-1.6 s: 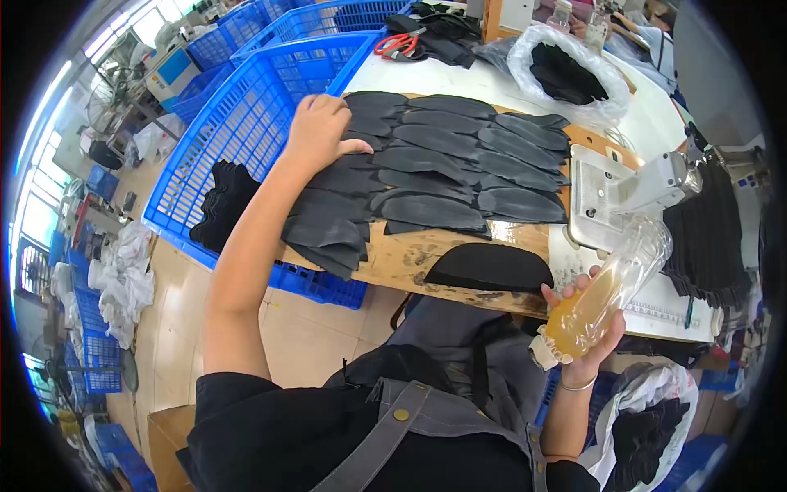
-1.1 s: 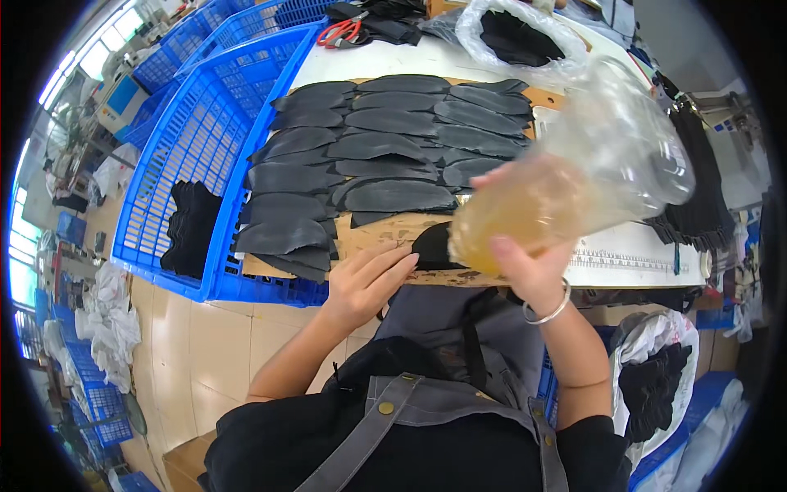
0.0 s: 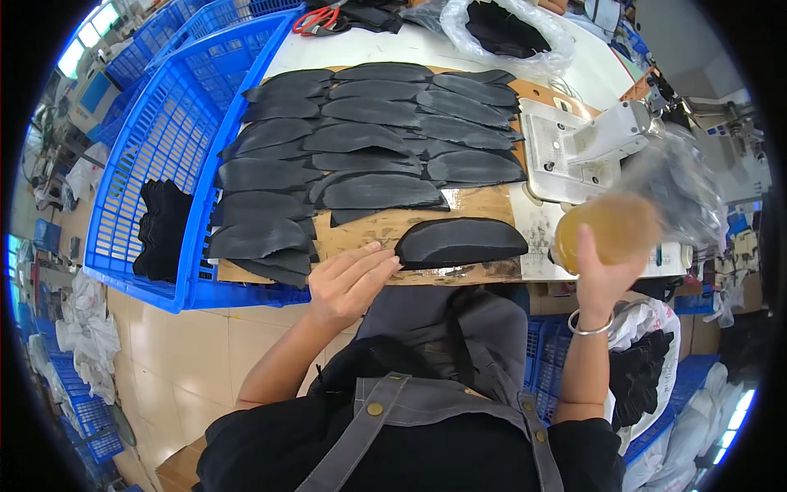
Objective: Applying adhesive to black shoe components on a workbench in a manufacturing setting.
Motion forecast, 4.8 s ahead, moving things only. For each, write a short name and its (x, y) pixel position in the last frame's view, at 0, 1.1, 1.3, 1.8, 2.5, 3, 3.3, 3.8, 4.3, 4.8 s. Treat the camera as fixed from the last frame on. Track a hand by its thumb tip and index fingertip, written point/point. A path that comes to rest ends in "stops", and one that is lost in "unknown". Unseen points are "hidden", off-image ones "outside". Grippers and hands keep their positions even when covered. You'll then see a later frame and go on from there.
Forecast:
clear plastic glue bottle: (637, 212) (600, 236) (595, 233) (595, 244) (588, 250) (584, 246) (587, 248) (601, 255) (544, 166) (430, 166)
curved black shoe piece: (462, 240) (462, 240) (462, 240) (457, 230) (483, 219) (205, 129) (277, 155) (259, 171) stops
left hand: (389, 269)/(392, 260) (496, 274)/(504, 216) (496, 264)/(504, 215) (492, 243)/(496, 221) (493, 225)/(486, 214) (221, 118)/(214, 124) (279, 168)/(271, 167) (274, 185)/(265, 162) (388, 272)/(394, 254) (386, 273)/(387, 263)
right hand: (566, 225)/(613, 192) (621, 246)/(593, 210) (610, 242)/(579, 207) (615, 264)/(574, 217) (607, 276)/(571, 222) (611, 271)/(576, 218) (612, 274)/(578, 223) (626, 285)/(592, 225) (446, 245)/(491, 153) (391, 267)/(410, 178)

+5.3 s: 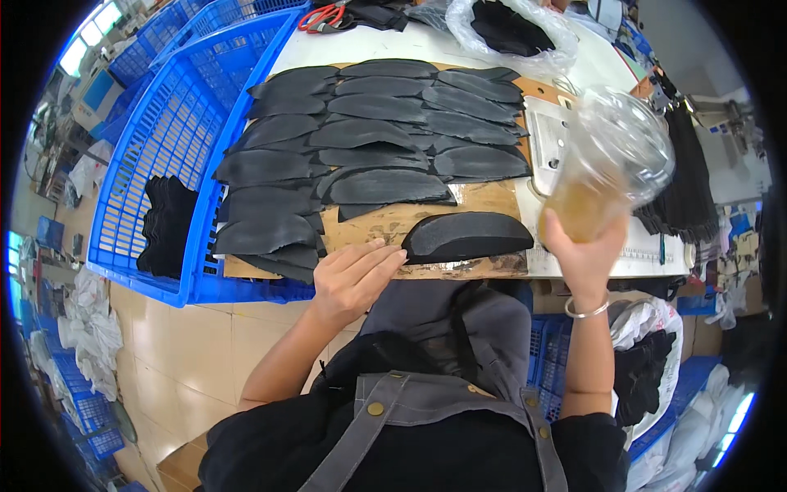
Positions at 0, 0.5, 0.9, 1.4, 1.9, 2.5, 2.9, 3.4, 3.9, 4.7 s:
clear plastic glue bottle: (605, 166) (486, 208) (644, 237) (609, 222) (603, 240) (588, 240) (590, 240) (595, 245) (597, 250) (438, 161)
curved black shoe piece: (469, 235) (469, 235) (469, 235) (469, 235) (474, 221) (302, 128) (278, 189) (279, 185) (281, 196) (281, 196)
left hand: (389, 265)/(399, 253) (381, 266)/(391, 257) (421, 263)/(406, 250) (487, 257)/(492, 205) (493, 235)/(492, 210) (288, 134)/(280, 140) (281, 202)/(269, 204) (284, 209)/(272, 204) (290, 201)/(259, 195) (391, 270)/(392, 260)
right hand: (546, 218)/(593, 174) (421, 273)/(473, 179) (632, 240)/(638, 213) (611, 233)/(589, 204) (622, 267)/(583, 216) (613, 265)/(572, 216) (616, 265)/(575, 213) (623, 273)/(578, 221) (622, 279)/(582, 224) (408, 258)/(432, 170)

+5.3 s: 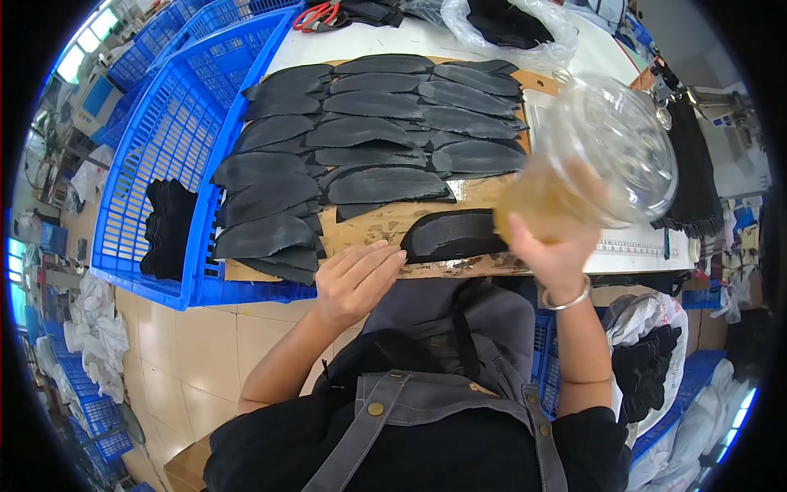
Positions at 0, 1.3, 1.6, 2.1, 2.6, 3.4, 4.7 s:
clear plastic glue bottle: (590, 162) (609, 223) (604, 223) (592, 231) (576, 223) (574, 224) (521, 154)
curved black shoe piece: (455, 234) (455, 234) (455, 234) (456, 220) (295, 130) (412, 69) (386, 65)
left hand: (394, 262)/(399, 254) (499, 266)/(509, 200) (493, 252)/(492, 204) (491, 227)/(484, 211) (273, 140)/(264, 138) (405, 56)/(397, 53) (390, 272)/(396, 255)
right hand: (505, 229)/(547, 169) (616, 240)/(586, 200) (614, 238)/(580, 204) (613, 259)/(566, 205) (601, 240)/(558, 199) (601, 240)/(558, 203) (424, 258)/(452, 165)

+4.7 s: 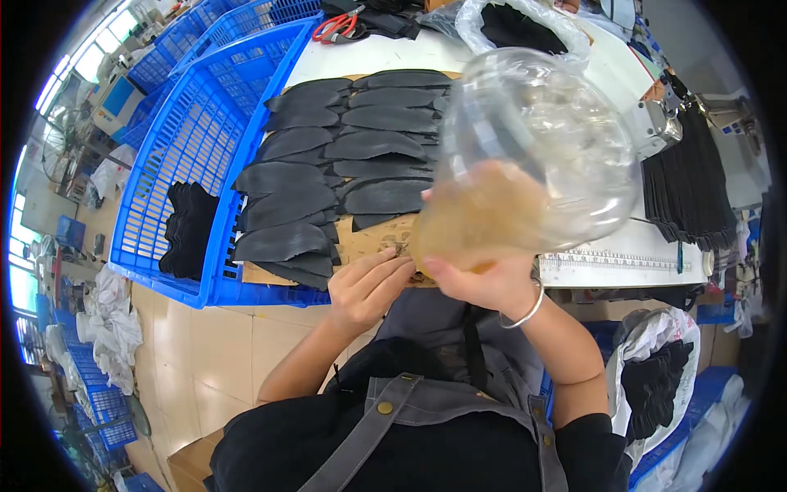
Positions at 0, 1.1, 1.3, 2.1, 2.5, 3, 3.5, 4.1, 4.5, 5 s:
clear plastic glue bottle: (526, 166) (650, 235) (412, 217) (627, 232) (626, 233) (623, 235) (588, 236) (588, 232) (584, 234) (603, 199)
curved black shoe piece: (471, 244) (471, 244) (471, 244) (471, 244) (471, 244) (502, 232) (395, 155) (398, 98) stops
left hand: (402, 279)/(407, 263) (400, 273)/(409, 262) (394, 272)/(401, 257) (514, 271)/(524, 218) (517, 266)/(527, 221) (515, 250)/(515, 220) (385, 129)/(374, 132) (409, 101)/(400, 98) (411, 90)/(387, 82) (401, 278)/(410, 260)
right hand: (432, 267)/(459, 178) (552, 244)/(613, 188) (406, 291)/(440, 193) (633, 241)/(610, 214) (629, 242)/(605, 214) (635, 248)/(608, 211) (613, 247)/(570, 210) (614, 247)/(571, 211) (610, 247)/(568, 211) (542, 263)/(564, 167)

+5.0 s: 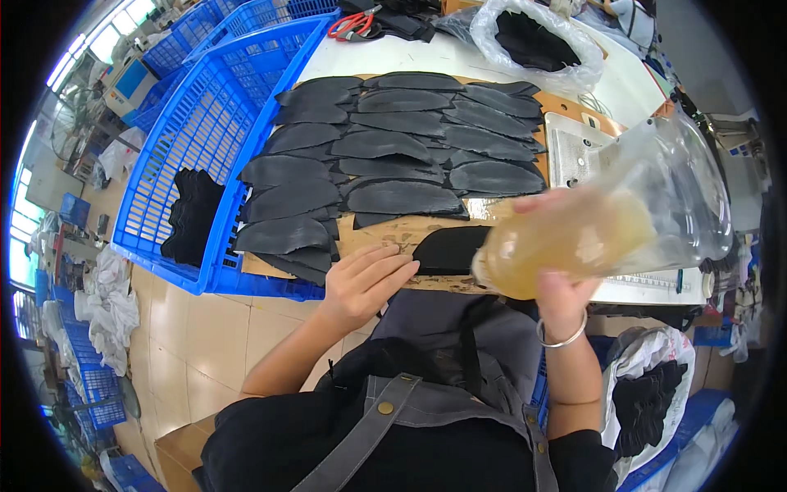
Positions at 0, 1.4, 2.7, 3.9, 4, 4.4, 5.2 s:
clear plastic glue bottle: (605, 215) (653, 227) (622, 251) (597, 262) (591, 260) (593, 260) (604, 269)
curved black shoe piece: (450, 250) (450, 250) (450, 250) (507, 241) (497, 237) (316, 88) (406, 123)
left hand: (400, 279)/(411, 263) (401, 275)/(409, 263) (502, 271)/(511, 225) (503, 247)/(505, 241) (503, 237)/(500, 229) (311, 75)/(312, 79) (419, 131)/(397, 121)
right hand: (539, 275)/(569, 181) (571, 238)/(623, 191) (628, 256)/(607, 226) (620, 290)/(579, 233) (614, 285)/(574, 232) (617, 277)/(578, 232) (627, 291)/(593, 240)

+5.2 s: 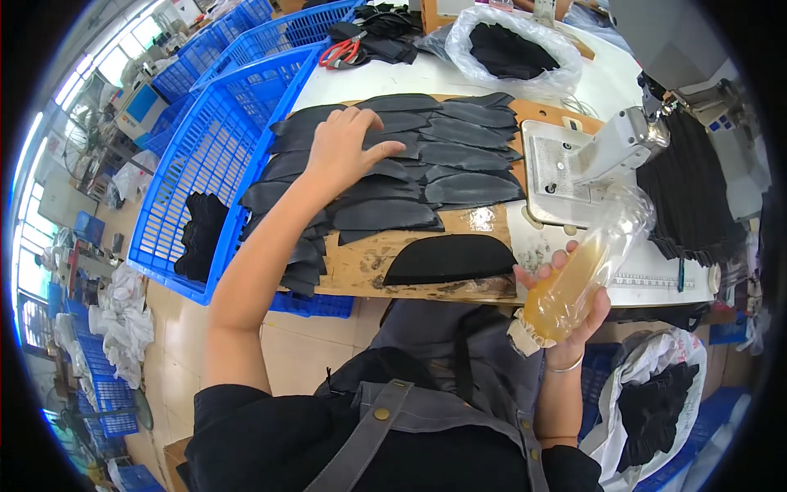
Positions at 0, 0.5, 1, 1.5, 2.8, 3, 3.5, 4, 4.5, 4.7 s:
clear plastic glue bottle: (584, 271) (520, 193) (480, 194) (599, 198) (608, 250) (607, 250) (577, 267) (579, 268) stops
curved black shoe piece: (450, 258) (450, 258) (450, 258) (450, 258) (450, 258) (450, 258) (481, 251) (307, 154) (393, 180) (397, 182)
left hand: (398, 151)/(378, 144) (389, 290)/(396, 274) (390, 292)/(394, 275) (390, 289)/(396, 276) (491, 280)/(500, 237) (492, 273)/(500, 240) (487, 255)/(485, 244) (291, 156)/(289, 154) (395, 200)/(387, 194) (388, 194)/(375, 186)
right hand: (609, 292)/(572, 242) (437, 260)/(473, 181) (405, 283)/(403, 223) (536, 239)/(586, 196) (617, 257)/(591, 229) (616, 260)/(592, 226) (595, 299)/(557, 241) (599, 290)/(561, 240) (610, 301)/(572, 248) (608, 301)/(570, 248)

